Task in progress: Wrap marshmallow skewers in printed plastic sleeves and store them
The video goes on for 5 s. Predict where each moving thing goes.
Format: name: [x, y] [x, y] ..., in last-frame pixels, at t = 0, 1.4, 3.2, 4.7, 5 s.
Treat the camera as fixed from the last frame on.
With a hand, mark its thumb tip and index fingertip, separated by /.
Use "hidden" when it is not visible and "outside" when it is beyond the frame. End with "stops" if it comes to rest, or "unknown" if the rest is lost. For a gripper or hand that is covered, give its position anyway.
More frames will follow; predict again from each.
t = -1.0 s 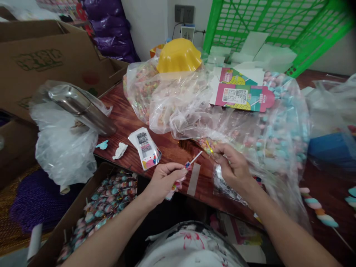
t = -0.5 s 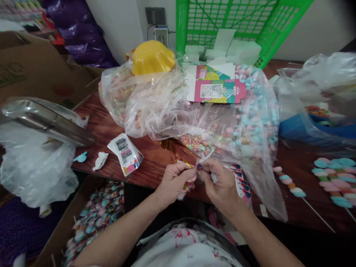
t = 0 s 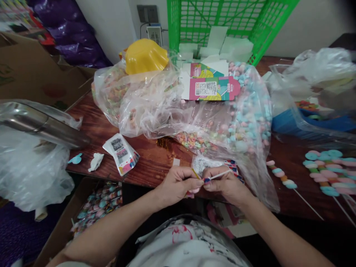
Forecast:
pastel marshmallow skewer: hidden hidden hidden outside [333, 177]
left hand: [207, 181]/[200, 189] [203, 152]/[206, 144] [202, 196]/[212, 193] [349, 154]/[340, 153] [322, 159]/[319, 147]
right hand: [202, 185]/[205, 188] [210, 183]/[204, 188] outside outside outside/[349, 198]

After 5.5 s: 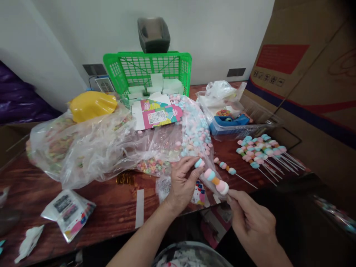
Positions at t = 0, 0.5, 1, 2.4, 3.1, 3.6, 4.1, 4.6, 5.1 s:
pastel marshmallow skewer: [213, 179] [200, 171] [215, 178] [216, 192] [212, 197] [218, 199] [212, 197] [207, 197] [199, 190]
printed plastic sleeve: [192, 191] [192, 191] [189, 188] [182, 189] stops
left hand: [203, 168]/[203, 158] [189, 166]/[188, 156] [185, 199]/[189, 194] [177, 189]/[176, 190] [179, 191]/[179, 193] [178, 186]/[179, 190] [178, 187]/[178, 190] [180, 188]/[180, 192] [181, 187]/[182, 182]
right hand: [235, 200]/[226, 194] [222, 187]/[213, 182] [233, 192]/[228, 192] [234, 204]/[228, 198] [235, 207]/[228, 202] [239, 211]/[235, 208] [233, 209]/[229, 206] [232, 207]/[223, 203] [222, 199]/[214, 197]

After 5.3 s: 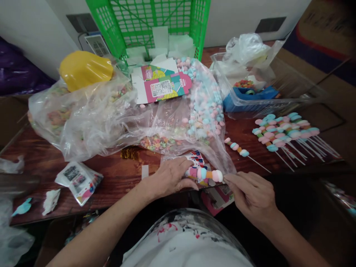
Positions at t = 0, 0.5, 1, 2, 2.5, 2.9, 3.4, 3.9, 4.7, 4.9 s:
pastel marshmallow skewer: [203, 174] [208, 179] [210, 184] [196, 186] [188, 188] [186, 182] [188, 180] [188, 187] [177, 182] [180, 175]
printed plastic sleeve: [191, 174] [195, 181] [194, 180] [194, 186] [175, 190] [180, 181] [182, 176] [182, 188] [175, 183] [179, 175]
left hand: [198, 187]/[193, 168] [201, 192]/[202, 182] [210, 196]/[204, 183] [205, 197]/[199, 190] [179, 229]/[191, 201] [182, 187]/[180, 186] [177, 175]/[179, 173] [194, 210]/[185, 198] [188, 199]/[184, 188] [177, 181]/[176, 178]
right hand: [232, 181]/[225, 179] [241, 178]/[230, 176] [247, 187]/[237, 186] [227, 188]/[217, 191] [225, 188]/[211, 189] [219, 181]/[206, 181] [219, 187]/[207, 189] [216, 187]/[207, 183] [210, 167]/[203, 174] [217, 167]/[209, 173]

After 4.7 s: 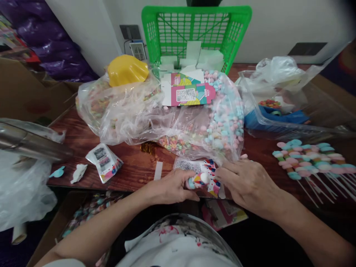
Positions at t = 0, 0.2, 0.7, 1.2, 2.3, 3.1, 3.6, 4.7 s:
pastel marshmallow skewer: [192, 182] [194, 177] [194, 183] [195, 188] [171, 182] [164, 202] [150, 198] [146, 185]
printed plastic sleeve: [189, 183] [192, 177] [193, 183] [195, 188] [171, 182] [164, 202] [150, 198] [146, 185]
left hand: [200, 201]/[197, 190] [189, 183]/[188, 179] [201, 189]/[197, 184] [209, 215]/[202, 201] [176, 166]/[177, 179] [176, 198]/[169, 208] [159, 190]/[157, 198] [157, 168]/[158, 176]
right hand: [229, 176]/[220, 181] [234, 178]/[225, 181] [216, 184]/[210, 188] [212, 191]/[207, 194] [181, 166]/[176, 169] [177, 186]/[179, 191] [164, 182]/[164, 188] [164, 171]/[148, 168]

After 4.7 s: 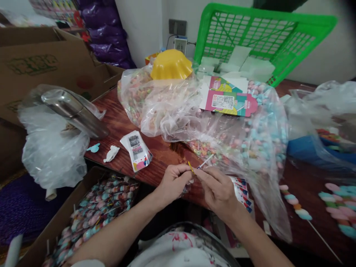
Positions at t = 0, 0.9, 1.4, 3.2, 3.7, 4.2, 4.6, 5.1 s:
pastel marshmallow skewer: [186, 188] [202, 188] [202, 220] hidden hidden hidden hidden hidden
printed plastic sleeve: [186, 188] [202, 188] [202, 220] hidden hidden hidden hidden hidden
gold twist tie: [190, 166] [204, 173] [226, 212] hidden hidden hidden hidden hidden
pastel marshmallow skewer: hidden hidden hidden [351, 215] [351, 215] [351, 215] [351, 210] [288, 208]
left hand: [198, 173]/[197, 182] [213, 179]/[209, 189] [231, 229]/[221, 226] unknown
right hand: [207, 178]/[192, 170] [212, 184]/[211, 187] [246, 242]/[226, 237] [197, 234]/[190, 222] outside outside outside [330, 241]/[323, 234]

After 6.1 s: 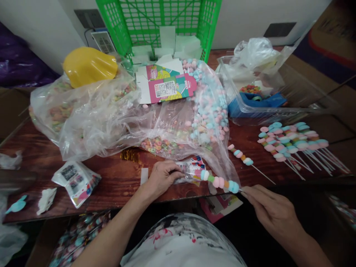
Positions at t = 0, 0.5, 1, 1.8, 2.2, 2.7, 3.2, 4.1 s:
pastel marshmallow skewer: [220, 182] [203, 180] [198, 186] [190, 190] [191, 193] [178, 190] [177, 191] [155, 207]
printed plastic sleeve: [186, 173] [186, 174] [191, 186] [180, 186] [186, 191] [175, 185] [178, 186] [167, 198]
left hand: [183, 174]/[182, 176] [186, 178]/[188, 168] [207, 214]/[204, 185] [179, 192]/[182, 190] [193, 198]/[189, 198] [173, 189]/[175, 190] [189, 203]/[189, 194] [151, 186]/[165, 187]
right hand: [250, 198]/[239, 191] [239, 186]/[224, 182] [233, 190]/[221, 185] [231, 197]/[216, 192] [212, 199]/[204, 204] [222, 191]/[213, 199] [190, 181]/[191, 184] [161, 181]/[151, 184]

